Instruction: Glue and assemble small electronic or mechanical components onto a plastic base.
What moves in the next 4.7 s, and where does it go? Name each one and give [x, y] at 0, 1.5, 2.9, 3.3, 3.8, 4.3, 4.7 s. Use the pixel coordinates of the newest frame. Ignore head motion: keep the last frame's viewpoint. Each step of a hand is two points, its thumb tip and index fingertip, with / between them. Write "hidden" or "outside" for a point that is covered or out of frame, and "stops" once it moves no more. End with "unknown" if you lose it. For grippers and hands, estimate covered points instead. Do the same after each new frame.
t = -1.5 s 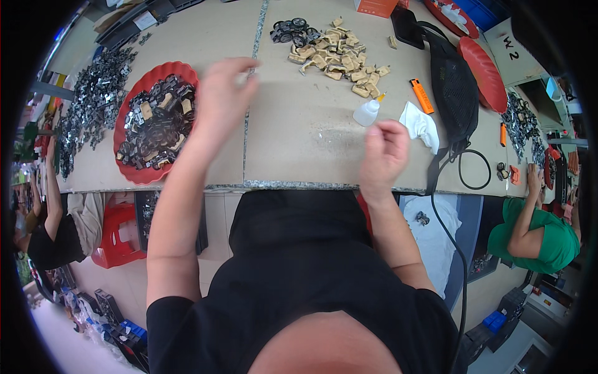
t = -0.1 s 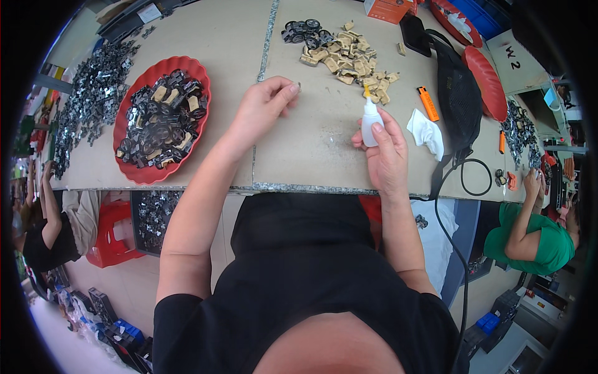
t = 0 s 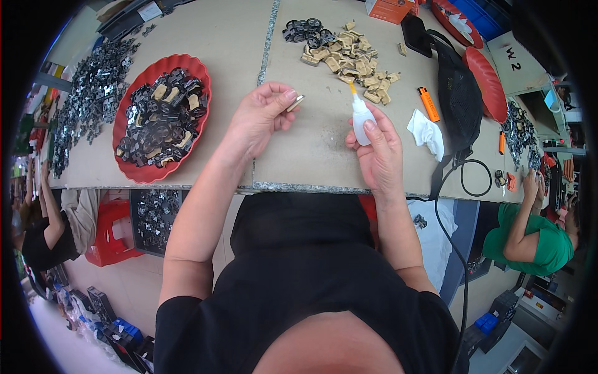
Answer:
small glue bottle with yellow nozzle: [363, 121] [354, 138] stops
tan plastic seat piece: [294, 104] [307, 135] stops
left hand: [292, 91]/[297, 97] [307, 143]/[305, 118] [306, 143]/[303, 118] stops
right hand: [372, 122]/[363, 108] [353, 140]/[360, 128] stops

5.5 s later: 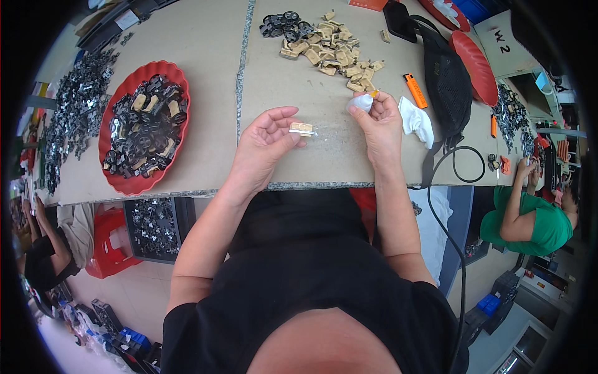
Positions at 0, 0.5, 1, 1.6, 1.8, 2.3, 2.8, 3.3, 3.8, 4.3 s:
tan plastic seat piece: [301, 129] [330, 128] [342, 129] [337, 134] [335, 134] [325, 127] [300, 126] [300, 132] stops
dark metal wheeled chassis: [298, 32] [298, 32] [297, 32] [266, 104] [274, 104] [275, 103] [290, 128] [291, 133] stops
left hand: [299, 134]/[296, 110] [321, 131]/[324, 101] [295, 40]/[290, 26] [244, 103]/[244, 108] [238, 117]/[231, 108] [279, 115]/[280, 91] [285, 138]/[285, 115] [288, 143]/[288, 120] stops
right hand: [351, 107]/[366, 92] [346, 132]/[320, 121] [360, 134]/[335, 124] [353, 137]/[334, 130] [350, 137]/[333, 130] [328, 137]/[325, 117] [305, 139]/[304, 114] [308, 143]/[303, 121] [309, 139]/[302, 127] [306, 141]/[299, 130]

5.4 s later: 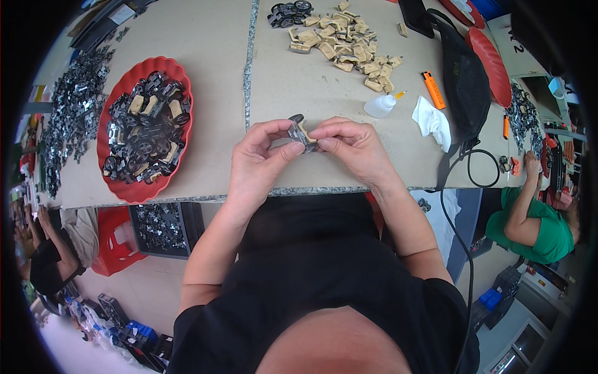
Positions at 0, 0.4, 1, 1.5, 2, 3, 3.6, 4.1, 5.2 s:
tan plastic seat piece: [306, 134] [306, 137] [312, 143] hidden hidden [303, 139] [289, 136] [288, 141] [308, 126]
dark metal wheeled chassis: [299, 135] [299, 136] [303, 143] [298, 159] [302, 159] [307, 132] [284, 127] [283, 132] [302, 118]
left hand: [300, 148]/[293, 125] [300, 149]/[294, 128] [293, 154]/[286, 130] [285, 167]/[289, 153] [291, 169]/[295, 153] [284, 154]/[297, 141] [287, 141]/[286, 117] [285, 147]/[285, 121] [304, 136]/[292, 111]
right hand: [320, 144]/[311, 135] [318, 148]/[307, 130] [311, 162]/[310, 140] [310, 170]/[305, 153] [311, 172]/[309, 154] [308, 144]/[300, 122] [297, 146]/[292, 122] [295, 152]/[291, 127] [313, 127]/[310, 111]

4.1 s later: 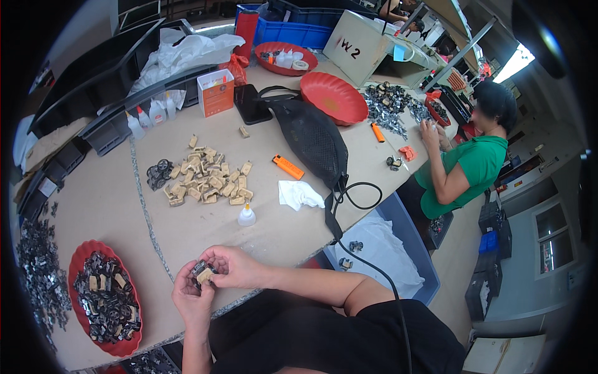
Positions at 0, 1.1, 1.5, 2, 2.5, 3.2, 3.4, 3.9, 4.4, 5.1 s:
tan plastic seat piece: [205, 275] [209, 259] [211, 267] [210, 269] [211, 271] hidden hidden hidden hidden hidden
dark metal wheeled chassis: [199, 269] [203, 255] [206, 263] [204, 265] [205, 267] [95, 309] hidden hidden hidden hidden
tan plastic seat piece: hidden hidden hidden hidden hidden hidden hidden hidden [198, 206] [193, 254]
left hand: [205, 280]/[195, 261] [211, 267]/[194, 254] [209, 270]/[200, 257] [209, 272]/[200, 261] [211, 273]/[201, 262] [95, 316]/[84, 310] [86, 295]/[76, 285] [208, 201]/[202, 189] [200, 212]/[196, 208] [188, 251]/[194, 242]
right hand: [213, 280]/[201, 264] [213, 258]/[206, 247] [214, 265]/[203, 252] [214, 270]/[204, 256] [215, 271]/[205, 257] [214, 266]/[206, 258] [221, 266]/[214, 258] [267, 223]/[273, 207] [252, 223]/[253, 206] [255, 221]/[243, 210]

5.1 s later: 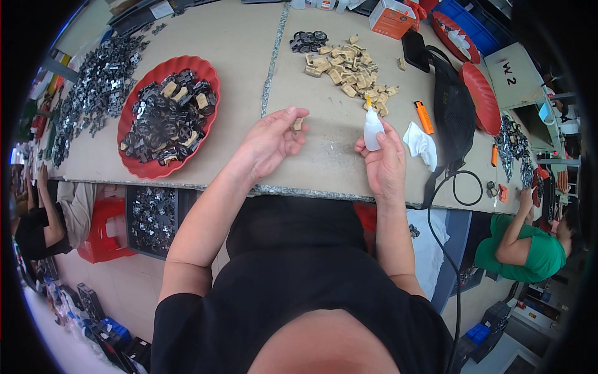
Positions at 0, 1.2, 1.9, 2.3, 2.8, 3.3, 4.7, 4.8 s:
small glue bottle with yellow nozzle: [373, 129] [342, 122] [353, 132] [350, 137] [348, 138] stops
tan plastic seat piece: [298, 122] [317, 135] [301, 129] [303, 132] [303, 133] hidden [301, 132] [301, 132]
left hand: [296, 116]/[305, 113] [308, 132]/[314, 120] [299, 138]/[297, 123] stops
right hand: [380, 134]/[373, 118] [360, 116]/[344, 111] [363, 131]/[357, 122] [353, 139]/[355, 127] [349, 140]/[354, 127] [345, 143]/[351, 131] stops

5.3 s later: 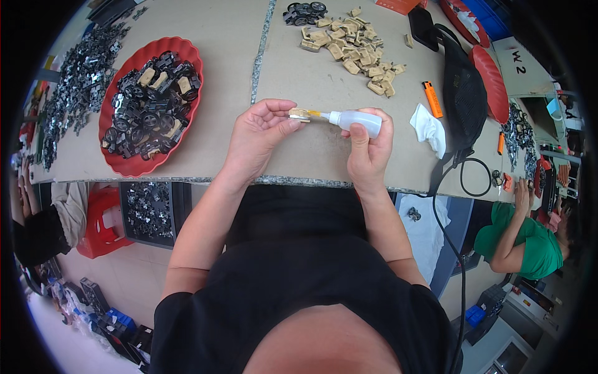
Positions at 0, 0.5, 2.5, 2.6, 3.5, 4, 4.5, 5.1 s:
small glue bottle with yellow nozzle: [356, 122] [354, 122] [382, 109] stops
tan plastic seat piece: [299, 114] [299, 115] [350, 140] [350, 137] [349, 130] [343, 131] [315, 126] [322, 127]
dark metal wheeled chassis: hidden hidden [304, 10] [304, 10] [304, 10] [284, 38] [304, 132] [303, 131]
left hand: [296, 121]/[294, 106] [296, 122]/[294, 106] [341, 138]/[349, 127] [340, 137]/[349, 126] [281, 24]/[283, 4] [278, 56]/[276, 29] [298, 146]/[302, 119] [303, 137]/[302, 113]
right hand: [354, 124]/[360, 113] [351, 123]/[359, 111] [365, 149]/[335, 125] [364, 148]/[334, 124] [361, 139]/[339, 123] [350, 143]/[339, 121] [317, 139]/[318, 114] [326, 140]/[322, 117]

